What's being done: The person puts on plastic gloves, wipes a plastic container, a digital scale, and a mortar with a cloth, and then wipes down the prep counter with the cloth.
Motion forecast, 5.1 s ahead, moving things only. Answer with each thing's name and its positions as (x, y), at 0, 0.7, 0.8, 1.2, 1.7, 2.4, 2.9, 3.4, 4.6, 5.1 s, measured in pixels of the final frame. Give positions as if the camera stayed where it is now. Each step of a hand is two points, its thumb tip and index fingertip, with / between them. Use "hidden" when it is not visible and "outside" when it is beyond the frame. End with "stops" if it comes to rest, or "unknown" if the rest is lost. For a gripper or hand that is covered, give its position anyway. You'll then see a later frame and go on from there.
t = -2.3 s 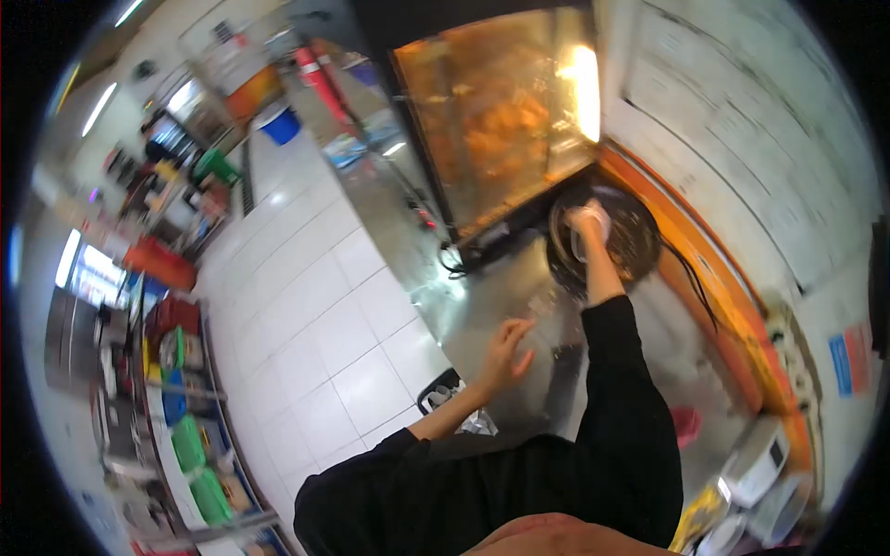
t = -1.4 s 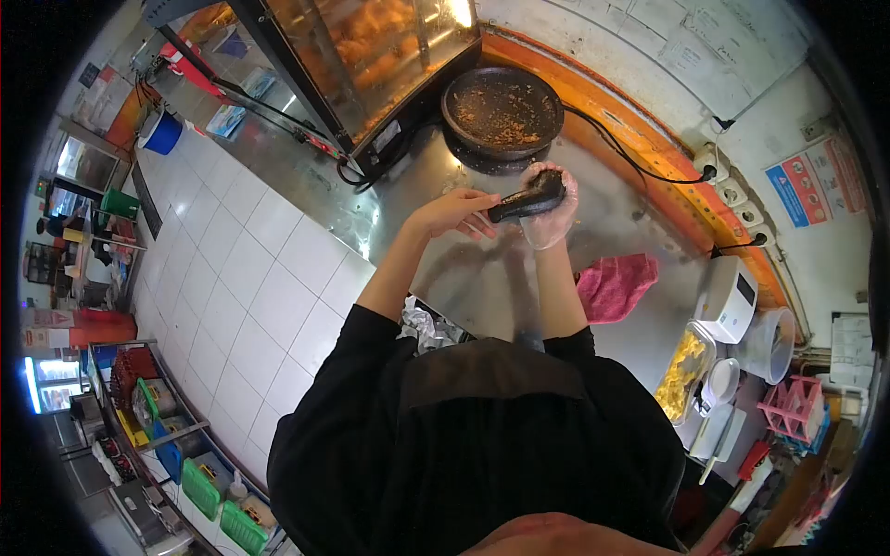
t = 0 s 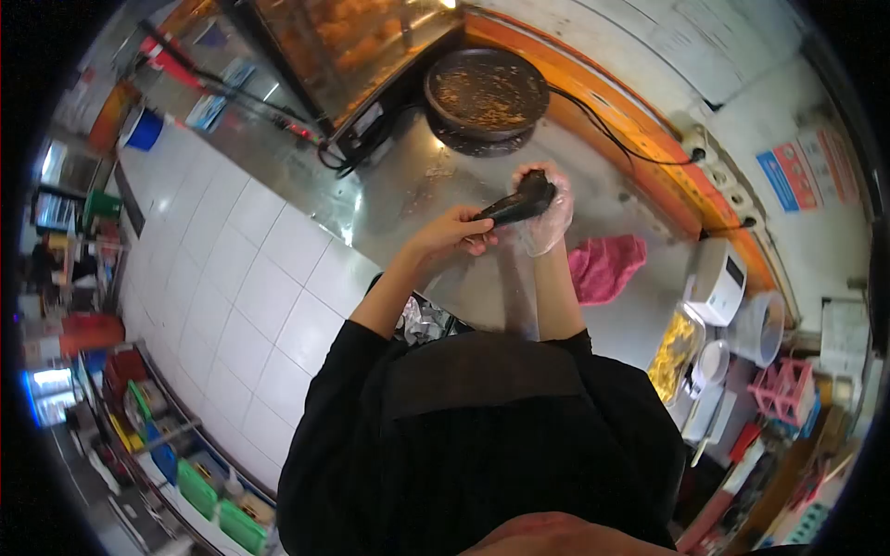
black stone pestle: (519, 204) (514, 213) (512, 216) (519, 230) (522, 245) (539, 247) (524, 258) (539, 253) (663, 373) (732, 365)
left hand: (490, 217)/(499, 226) (500, 217)/(498, 234) (499, 220)/(496, 235) (504, 238)/(502, 249) (504, 246)/(502, 262) (517, 270)/(515, 253) (504, 247)/(500, 251) (538, 239)/(538, 233) (651, 391)/(668, 380) (666, 391)/(683, 366)
right hand: (557, 172)/(545, 170) (539, 196)/(531, 188) (542, 182)/(538, 169) (541, 205)/(536, 205) (554, 223)/(540, 196) (577, 202)/(561, 207) (544, 250)/(540, 248) (578, 247)/(558, 246) (687, 369)/(667, 359) (726, 373)/(732, 365)

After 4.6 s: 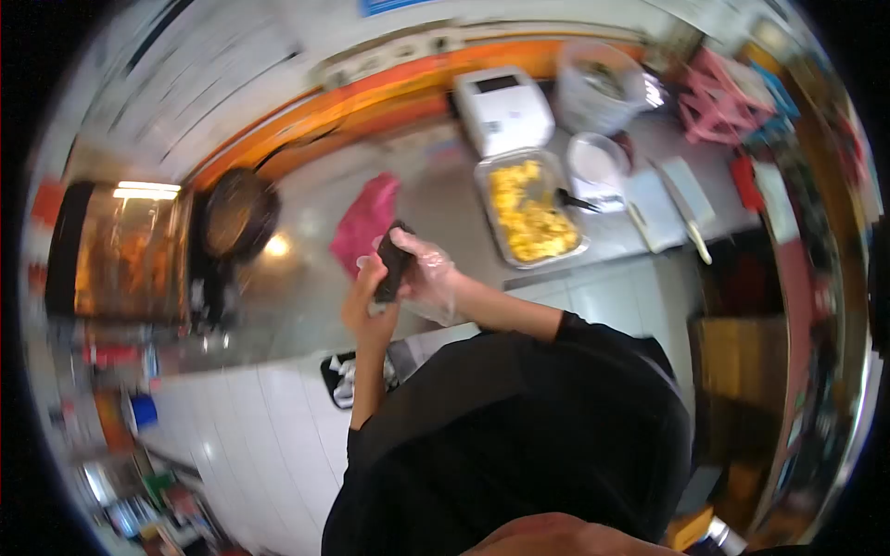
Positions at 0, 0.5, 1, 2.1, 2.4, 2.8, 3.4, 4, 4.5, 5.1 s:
black stone pestle: (392, 260) (605, 144) (591, 151) (567, 158) stops
left hand: (399, 284)/(383, 264) (492, 252)/(473, 216) (416, 289)/(383, 263) (274, 418)/(253, 423) (285, 433)/(265, 439) (260, 394)/(239, 391) (268, 405)/(248, 403) (273, 426)/(254, 426) (309, 476)/(291, 481) (333, 498)/(316, 505)
right hand: (392, 234)/(376, 247) (611, 155)/(614, 142) (596, 157)/(598, 145) (224, 210)/(239, 185) (213, 209)/(214, 198) (224, 243)/(220, 244) (234, 229)/(224, 237) (216, 248)/(225, 240) (214, 255)/(227, 245) (277, 412)/(289, 396)

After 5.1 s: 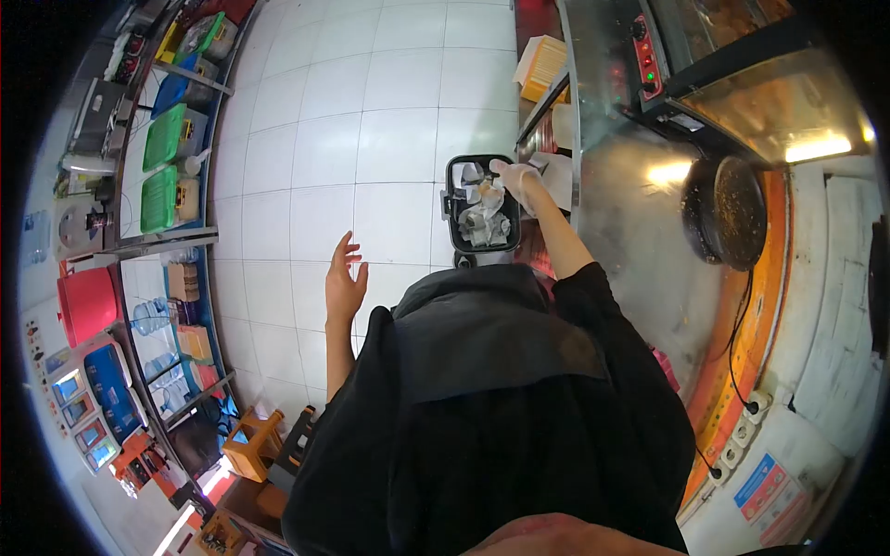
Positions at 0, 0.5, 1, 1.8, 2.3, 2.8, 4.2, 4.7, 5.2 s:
left hand: (365, 264)/(350, 232) (406, 234)/(407, 197) (466, 203)/(477, 165) (482, 186)/(495, 149) (490, 183)/(504, 149) (489, 183)/(503, 151) (542, 177)/(562, 150) (504, 176)/(518, 142) unknown
right hand: (495, 166)/(509, 182) (680, 160)/(663, 147) (733, 238)/(740, 241) (753, 211)/(767, 233) (767, 203)/(772, 207) (731, 177)/(730, 165) (714, 182)/(711, 171) (718, 196)/(720, 182) (500, 155)/(510, 159)

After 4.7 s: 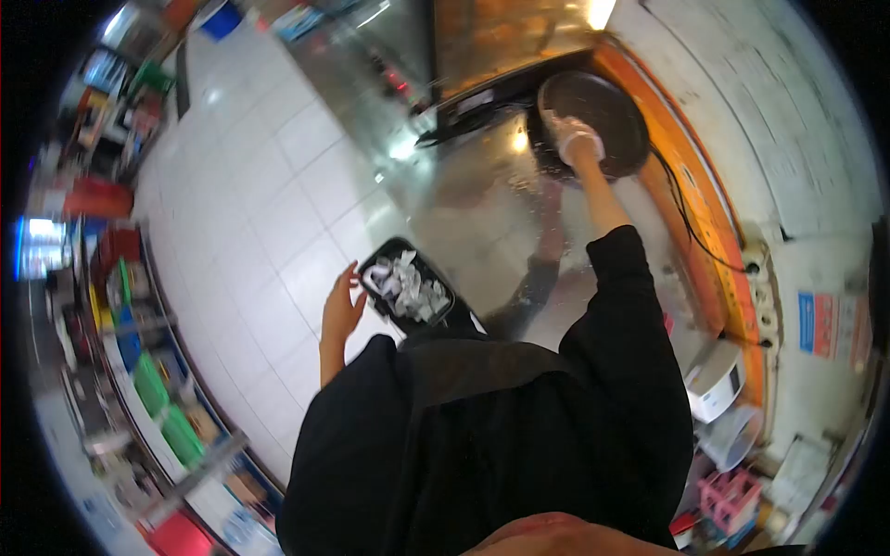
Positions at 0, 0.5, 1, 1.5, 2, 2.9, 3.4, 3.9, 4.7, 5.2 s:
right hand: (560, 131)/(553, 116) (363, 268)/(375, 261) (380, 286)/(380, 282) (592, 128)/(628, 126) (535, 104)/(552, 93) (600, 128)/(631, 112) (595, 147)/(595, 144) (587, 155)/(586, 157) (524, 99)/(506, 78) (527, 119)/(512, 92)

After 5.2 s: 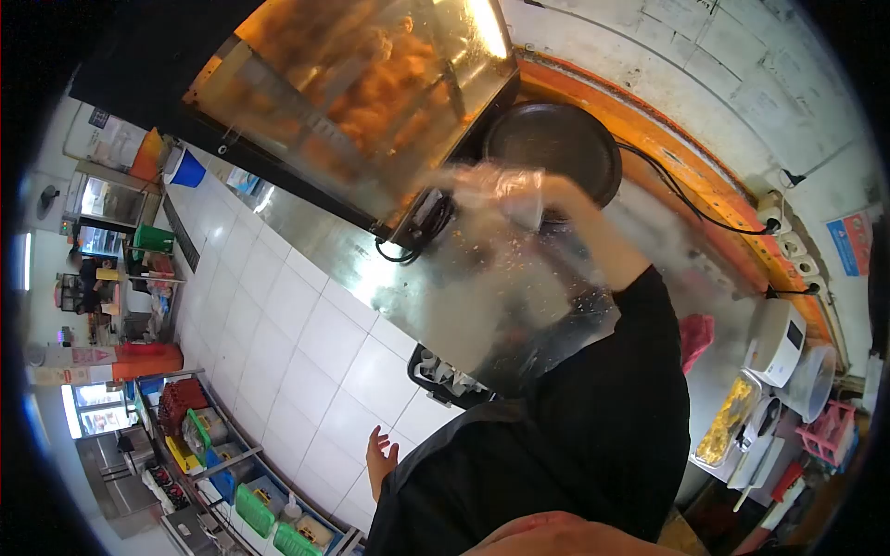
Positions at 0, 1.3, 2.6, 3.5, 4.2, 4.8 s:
round black stone mortar: (552, 160) (552, 160) (552, 160) (552, 160) (549, 157) (557, 181)
left hand: (398, 448)/(378, 428) (394, 456)/(375, 438) (422, 415)/(417, 411) (481, 485)/(483, 478) (496, 211)/(484, 199) (492, 177)/(481, 162)
right hand: (471, 222)/(447, 195) (500, 146)/(515, 115) (430, 418)/(422, 410) (586, 484)/(585, 479) (617, 150)/(613, 143) (615, 172)/(621, 165)

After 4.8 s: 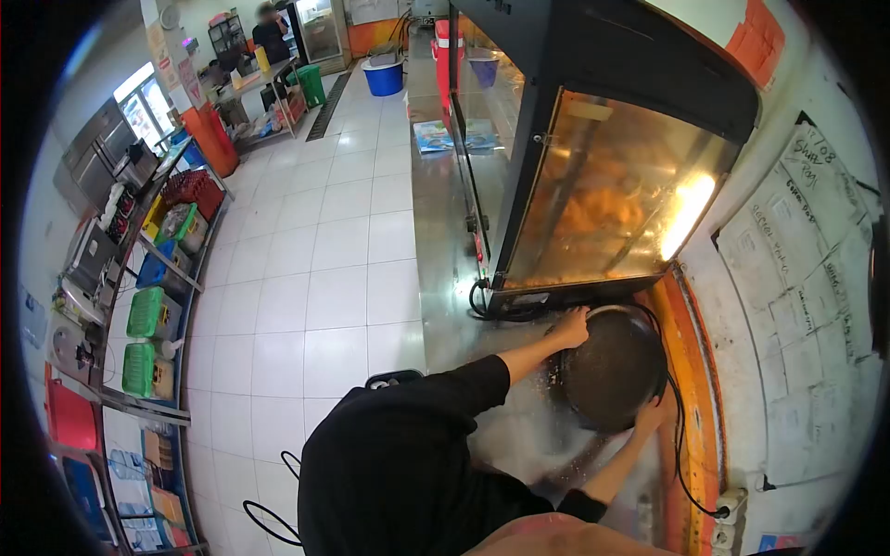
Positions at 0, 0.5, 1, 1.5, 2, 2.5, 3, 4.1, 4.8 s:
round black stone mortar: (615, 367) (553, 434) (547, 440) (502, 529) outside outside hidden hidden hidden
left hand: (583, 325)/(586, 308) (549, 377)/(538, 376) (544, 374)/(522, 387) (520, 454)/(518, 451) outside outside unknown
right hand: (657, 394)/(663, 394) (586, 481)/(587, 483) (581, 479)/(580, 480) outside outside outside unknown

